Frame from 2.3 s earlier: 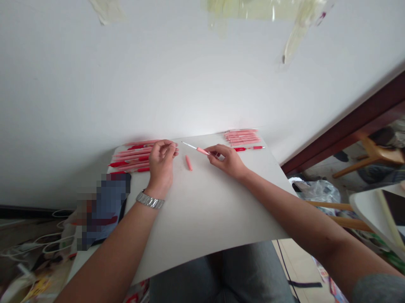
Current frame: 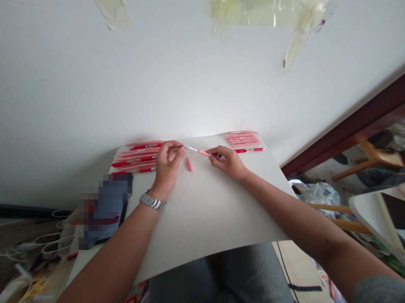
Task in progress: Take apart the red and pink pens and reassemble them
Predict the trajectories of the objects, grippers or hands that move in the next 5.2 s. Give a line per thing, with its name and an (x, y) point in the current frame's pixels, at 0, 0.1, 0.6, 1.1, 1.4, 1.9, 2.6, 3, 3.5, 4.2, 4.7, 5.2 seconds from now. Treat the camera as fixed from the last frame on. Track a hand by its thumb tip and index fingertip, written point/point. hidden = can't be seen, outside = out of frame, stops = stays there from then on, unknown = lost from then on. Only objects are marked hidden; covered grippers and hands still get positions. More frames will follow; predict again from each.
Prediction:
pink pen tip section: (189, 164) (189, 164) (189, 164) (189, 163) (190, 161) (175, 149) (176, 145) (174, 144) (179, 145) (186, 148) stops
left hand: (185, 149)/(180, 146) (183, 148)/(180, 147) (189, 157)/(185, 160) (193, 161)/(187, 164) (192, 160)/(187, 164) (176, 143)/(176, 150) (174, 143)/(172, 143) (170, 141)/(168, 143) (175, 142)/(173, 143) (184, 147)/(182, 146) (189, 150)/(187, 149) (187, 149)/(184, 148)

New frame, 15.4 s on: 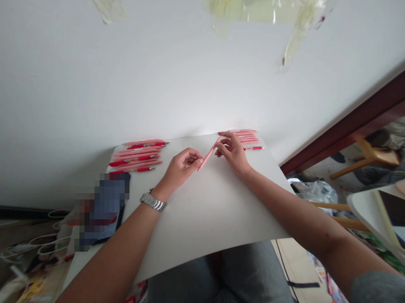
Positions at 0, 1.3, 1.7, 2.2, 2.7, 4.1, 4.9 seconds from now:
pink pen: (209, 153) (209, 161) (209, 161) (209, 160) (211, 154) (234, 132) (239, 133)
pink pen tip section: (201, 166) (207, 177) (207, 177) (206, 176) (204, 170) (225, 132) hidden
left hand: (204, 160)/(202, 159) (209, 167)/(202, 164) (208, 166)/(202, 164) (207, 166)/(202, 164) (209, 167)/(205, 162) (203, 158)/(199, 155) (201, 157)/(200, 156)
right hand: (216, 143)/(219, 136) (208, 153)/(210, 144) (208, 152)/(210, 142) (208, 152)/(211, 143) (212, 147)/(217, 137) (232, 133)/(228, 131) (240, 137)/(233, 136)

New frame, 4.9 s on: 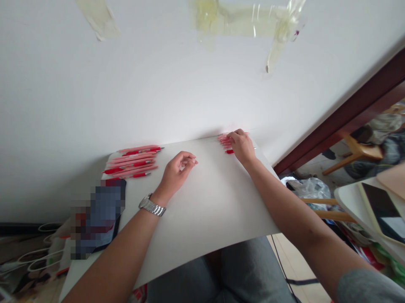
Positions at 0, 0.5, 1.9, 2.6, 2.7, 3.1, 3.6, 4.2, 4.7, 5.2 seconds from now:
left hand: (196, 160)/(195, 160) (196, 161)/(195, 160) (189, 158)/(189, 160) (152, 153)/(155, 151) (148, 155)/(150, 152) (152, 158)/(150, 159) (153, 158)/(150, 159) (150, 159)/(150, 158) (152, 149)/(154, 148) (148, 145)/(148, 136)
right hand: (234, 139)/(226, 138) (232, 140)/(227, 139) (208, 154)/(216, 158) stops

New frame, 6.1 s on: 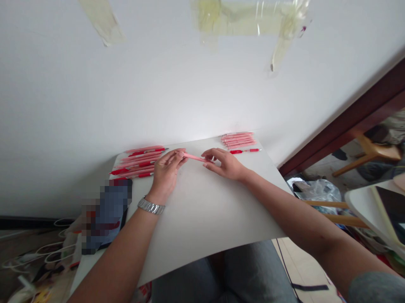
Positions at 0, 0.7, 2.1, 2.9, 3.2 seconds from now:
left hand: (182, 153)/(183, 151) (191, 157)/(191, 155) (192, 157)/(196, 152) (190, 155)/(195, 155) (190, 154)/(194, 154)
right hand: (205, 166)/(203, 159) (204, 164)/(202, 166) (205, 162)/(206, 168) (202, 161)/(208, 166) (202, 162)/(208, 165)

